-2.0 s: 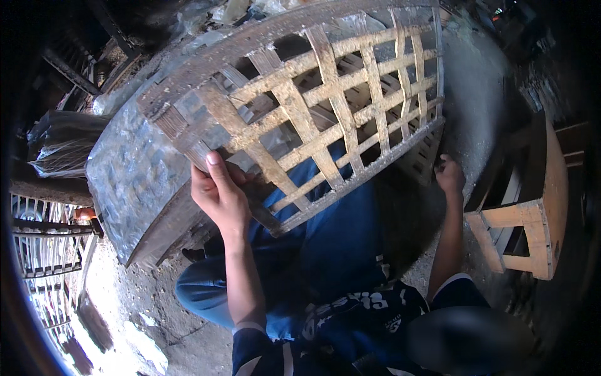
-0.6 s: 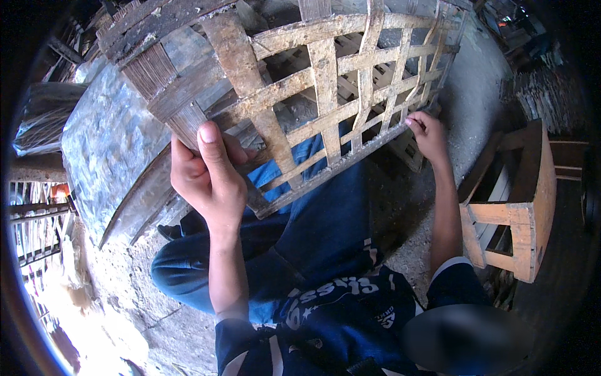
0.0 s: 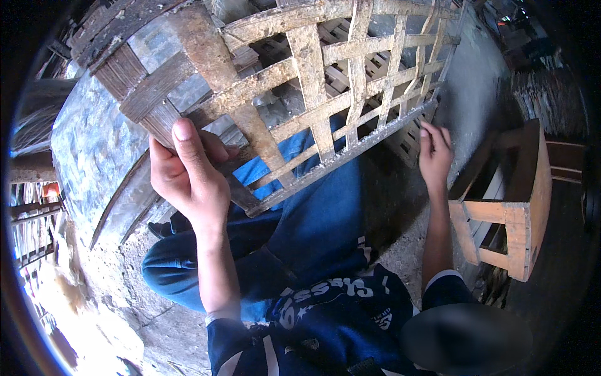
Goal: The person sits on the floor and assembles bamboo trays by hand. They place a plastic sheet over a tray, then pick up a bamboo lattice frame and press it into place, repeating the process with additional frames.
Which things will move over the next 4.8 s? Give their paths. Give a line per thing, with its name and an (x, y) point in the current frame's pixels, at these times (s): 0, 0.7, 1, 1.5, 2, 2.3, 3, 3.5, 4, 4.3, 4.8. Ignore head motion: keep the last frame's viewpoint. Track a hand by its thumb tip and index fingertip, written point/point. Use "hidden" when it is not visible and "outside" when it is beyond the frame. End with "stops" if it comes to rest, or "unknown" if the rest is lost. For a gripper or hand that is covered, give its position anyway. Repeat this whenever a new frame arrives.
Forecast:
woven bamboo lattice frame: (319, 73) (324, 74) (333, 77) (339, 78) (342, 78) (311, 82) (321, 76) (318, 75) (309, 78) (309, 75) (312, 74)
left hand: (174, 123)/(193, 125) (186, 127)/(203, 126) (191, 133)/(205, 127) (193, 138)/(207, 125) (204, 136)/(214, 123) (194, 131)/(203, 121) (177, 129)/(199, 128) (181, 127)/(200, 125) (181, 125)/(197, 124) stops
right hand: (424, 133)/(425, 123) (391, 135)/(395, 119) (391, 135)/(393, 122) (376, 137)/(385, 129) (377, 127)/(379, 129) (413, 132)/(409, 137) (382, 110)/(390, 101) (382, 109)/(387, 106) (430, 134)/(429, 128) (408, 146)/(406, 143) (401, 123)/(409, 113)

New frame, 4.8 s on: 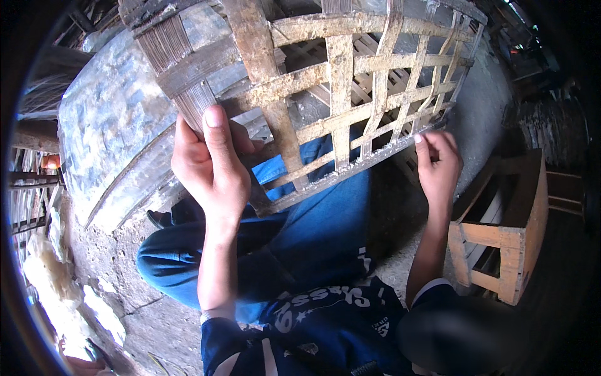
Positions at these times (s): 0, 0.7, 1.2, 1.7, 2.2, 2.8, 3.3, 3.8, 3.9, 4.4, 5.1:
woven bamboo lattice frame: (340, 83) (334, 81) (336, 81) (341, 81) (334, 81) (343, 71) (337, 72) (356, 76) (358, 72) (340, 77) (351, 78)
left hand: (210, 106)/(224, 111) (214, 105)/(227, 109) (216, 107)/(228, 108) (219, 105)/(231, 109) (218, 101)/(231, 107) (231, 104)/(240, 122) (221, 103)/(233, 112) (201, 109)/(218, 114) (200, 112)/(217, 117) (228, 115)/(234, 118) (222, 89)/(234, 107)
right hand: (413, 142)/(422, 132) (382, 110)/(382, 94) (384, 109)/(385, 95) (405, 86)/(400, 75) (430, 167)/(428, 158) (319, 133)/(314, 116) (349, 116)/(359, 111) (444, 143)/(450, 136) (460, 101)/(468, 92) (473, 26)/(465, 9) (440, 116)/(454, 109)

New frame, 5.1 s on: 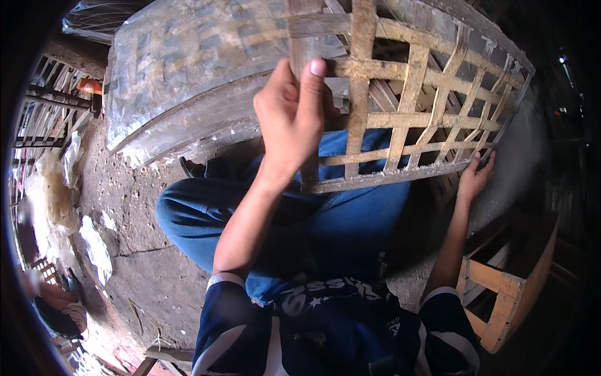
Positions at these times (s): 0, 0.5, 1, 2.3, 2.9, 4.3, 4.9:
woven bamboo lattice frame: (415, 92) (408, 94) (412, 91) (415, 95) (413, 93) (389, 104) (404, 101)
left hand: (318, 60)/(318, 81) (314, 59)/(316, 78) (316, 60)/(321, 76) (325, 62)/(327, 81) (328, 60)/(326, 82) (290, 56)/(303, 68) (279, 53)/(291, 64)
right hand: (478, 151)/(492, 149) (403, 165)/(406, 155) (395, 182)/(407, 171) (387, 173)/(399, 173) (391, 170)/(398, 171) (462, 214)/(462, 203) (437, 207)/(449, 196)

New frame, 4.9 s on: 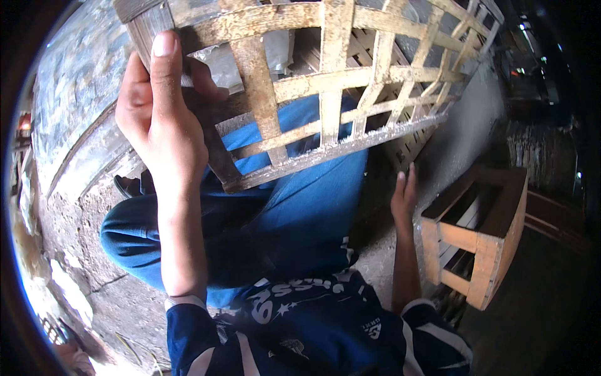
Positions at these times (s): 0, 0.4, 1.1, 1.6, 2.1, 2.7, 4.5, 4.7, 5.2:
woven bamboo lattice frame: (338, 61) (340, 61) (373, 49) (376, 57) (370, 55) (338, 55) (394, 61) (399, 58) (367, 46)
left hand: (157, 37)/(181, 46) (161, 38)/(188, 49) (191, 42)/(205, 63) (170, 17)/(212, 32) (173, 35)/(199, 43) (168, 46)/(193, 50) (195, 75)/(216, 61) (192, 71)/(214, 54) (174, 56)/(195, 63)
right hand: (397, 173)/(408, 161) (330, 187)/(341, 155) (370, 138)/(371, 123) (369, 137)/(368, 129) (368, 136)/(370, 132) (404, 175)/(409, 167) (386, 131)/(390, 127) (391, 130)/(395, 127) (400, 155)/(393, 157)

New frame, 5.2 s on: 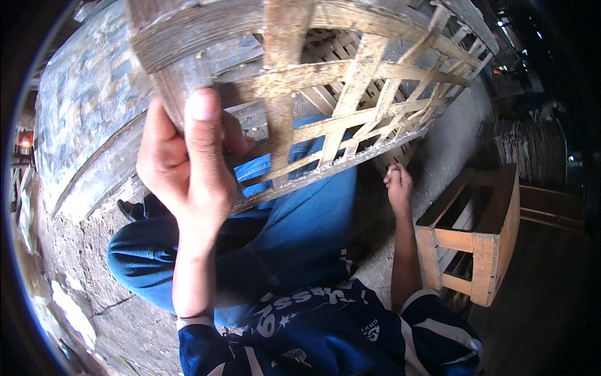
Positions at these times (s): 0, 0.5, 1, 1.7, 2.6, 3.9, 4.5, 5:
woven bamboo lattice frame: (357, 83) (347, 84) (372, 101) (363, 80) (358, 86) (362, 83) (366, 91) (380, 104)
left hand: (202, 90)/(214, 96) (167, 100)/(185, 96) (229, 140)/(231, 116) (186, 103)/(207, 97) (202, 110)/(212, 96) (195, 102)/(210, 98) (204, 116)/(219, 105) (223, 119)/(225, 105)
right hand: (390, 171)/(384, 173) (417, 143)/(423, 139) (403, 132)/(405, 132) (430, 160)/(431, 157) (403, 140)/(402, 131) (418, 159)/(416, 155) (388, 157)/(387, 138) (385, 158)/(387, 151)

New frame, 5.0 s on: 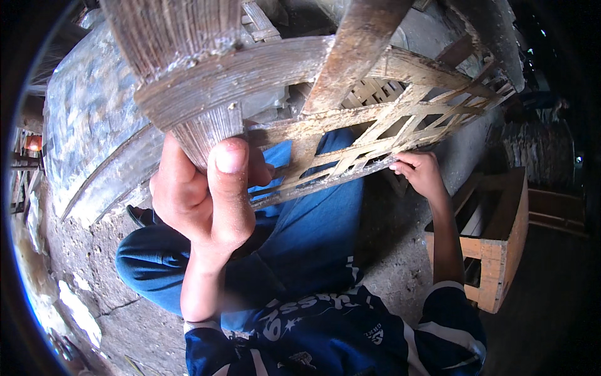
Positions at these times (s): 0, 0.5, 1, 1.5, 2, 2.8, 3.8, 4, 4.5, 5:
woven bamboo lattice frame: (385, 113) (381, 104) (378, 100) (386, 100) (386, 99) (357, 102) (391, 107) (394, 105) (382, 102) (389, 105)
left hand: (223, 140)/(228, 121) (216, 129)/(224, 114) (212, 120)/(229, 112) (242, 123)/(238, 120) (239, 118)/(239, 123) (223, 111)/(235, 118) (258, 132)/(256, 114) (257, 129)/(254, 113) (247, 118)/(245, 116) (253, 122)/(248, 123)
right hand: (393, 166)/(395, 158) (395, 156)/(392, 158) (390, 197)/(392, 183) (374, 169)/(373, 157) (379, 165)/(376, 157) (383, 199)/(386, 191) (353, 179)/(352, 172) (354, 179)/(352, 171) (366, 172)/(371, 168) (365, 170)/(369, 165)

